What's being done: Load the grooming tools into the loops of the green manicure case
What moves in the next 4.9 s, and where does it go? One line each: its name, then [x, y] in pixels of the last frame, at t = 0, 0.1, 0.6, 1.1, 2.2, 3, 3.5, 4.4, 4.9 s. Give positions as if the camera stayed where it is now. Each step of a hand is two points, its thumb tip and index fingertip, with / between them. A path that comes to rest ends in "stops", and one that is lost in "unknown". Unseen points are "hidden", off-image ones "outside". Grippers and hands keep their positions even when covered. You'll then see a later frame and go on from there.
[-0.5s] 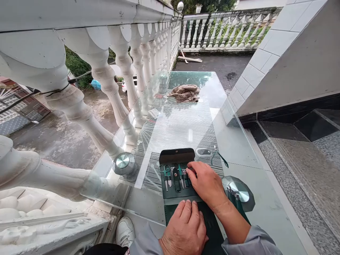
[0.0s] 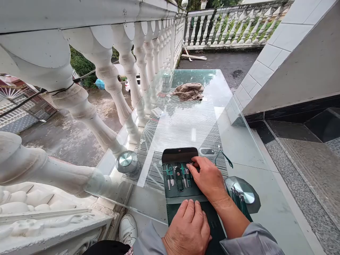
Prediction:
small green nail clipper: [193, 166] [193, 165] [206, 157] [206, 163] [216, 153] stops
small green nail clipper: [188, 178] [188, 178] [188, 178] [188, 178] [188, 178] [186, 172] [197, 166] [209, 158] [216, 151]
right hand: [192, 163]/[191, 161] [192, 164]/[191, 160] [205, 158]/[205, 155] [209, 166]/[204, 163] [199, 171]/[199, 170] [185, 172]/[184, 165] [196, 165]/[195, 159] [205, 168]/[202, 162] [208, 164]/[210, 157]

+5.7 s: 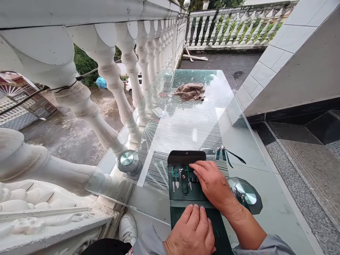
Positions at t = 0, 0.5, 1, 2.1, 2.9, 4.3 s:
green manicure scissors: [189, 174] [192, 173] [196, 171] [201, 167] [227, 150] [224, 164]
left hand: [217, 245]/[209, 220] [219, 247]/[210, 222] [220, 248]/[210, 223] [219, 249]/[211, 224] [214, 240]/[208, 222] [214, 238]/[209, 223]
right hand: [197, 171]/[188, 166] [198, 169]/[190, 167] [205, 166]/[199, 167] [208, 164]/[207, 167] [234, 155]/[233, 152] [192, 174]/[185, 172]

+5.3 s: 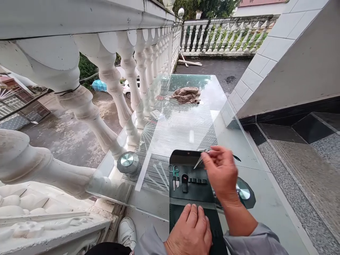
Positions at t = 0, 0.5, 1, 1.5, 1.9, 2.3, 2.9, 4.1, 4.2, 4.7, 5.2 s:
large green nail clipper: [200, 160] [210, 160] [210, 161] [213, 155] stops
green manicure scissors: [174, 175] [174, 175] [174, 175] [174, 175] [174, 175] [173, 177] [174, 174] [215, 152] [213, 156] [205, 155] [202, 153]
right hand: [204, 154]/[211, 149] [210, 152]/[213, 156] [215, 161]/[209, 158] [207, 167]/[206, 160] [199, 172]/[191, 165] [178, 169]/[176, 171] [179, 164]/[179, 167] [224, 150]/[224, 152] [222, 152]/[222, 154] [208, 156]/[203, 152] [194, 160]/[192, 161]

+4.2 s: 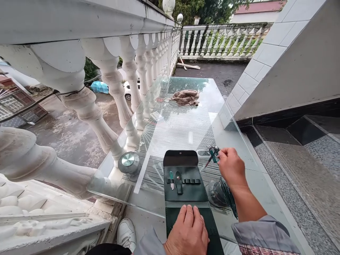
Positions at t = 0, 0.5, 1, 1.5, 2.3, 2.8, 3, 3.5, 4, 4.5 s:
green manicure scissors: [212, 156] [204, 155] stops
right hand: [220, 152]/[220, 154] [207, 156]/[202, 152] [194, 160]/[192, 160] [172, 169]/[174, 170] [173, 170]/[176, 170] [177, 165]/[178, 168] [177, 166]/[178, 170] [176, 166]/[176, 169] [171, 169]/[171, 168] [171, 173]/[170, 170]

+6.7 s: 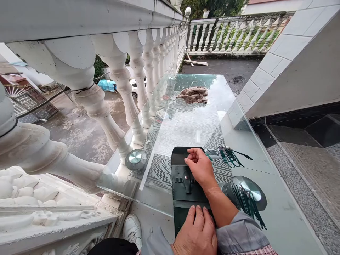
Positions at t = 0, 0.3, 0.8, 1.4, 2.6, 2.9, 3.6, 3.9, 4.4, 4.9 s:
green manicure case: [194, 201] [195, 202] [196, 201] [196, 201] [196, 201] [196, 201] [196, 193] [198, 199] stops
small green-handled nail file: [190, 156] [222, 150] [217, 153] stops
left hand: [216, 233]/[211, 217] [222, 241]/[213, 217] [221, 238]/[214, 216] [222, 237]/[215, 216] [221, 238]/[214, 216] [220, 239]/[215, 216] [220, 233]/[216, 211] outside outside outside
right hand: [187, 158]/[188, 152] [222, 153]/[226, 154] [226, 159]/[218, 156] [218, 164]/[210, 158] [217, 167]/[208, 158] [232, 164]/[225, 152] [283, 209]/[284, 215] [263, 204]/[268, 212] [266, 203]/[263, 207] [267, 205]/[263, 207]

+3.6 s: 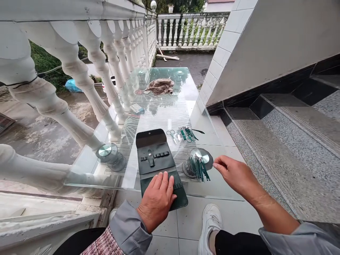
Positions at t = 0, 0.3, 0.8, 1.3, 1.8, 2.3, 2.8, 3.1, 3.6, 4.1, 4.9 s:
thin green manicure pick: hidden hidden hidden hidden hidden hidden hidden [205, 170] [205, 168] [207, 169] [183, 174]
left hand: [175, 193]/[173, 178] [192, 234]/[194, 220] outside/[203, 245] outside/[197, 240] [189, 247]/[193, 233] [190, 246]/[193, 232] [191, 245]/[193, 231] [191, 244]/[194, 230] [190, 244]/[193, 230] [191, 245]/[193, 231] [187, 226]/[191, 212]
right hand: [215, 164]/[216, 168] [206, 165]/[209, 169] [209, 164]/[207, 168] [209, 165]/[208, 167] [212, 167]/[210, 171] [215, 167]/[210, 167] [214, 166]/[207, 165] [203, 163]/[202, 163] [206, 165]/[202, 161] [204, 159]/[205, 160] [179, 165]/[181, 162]

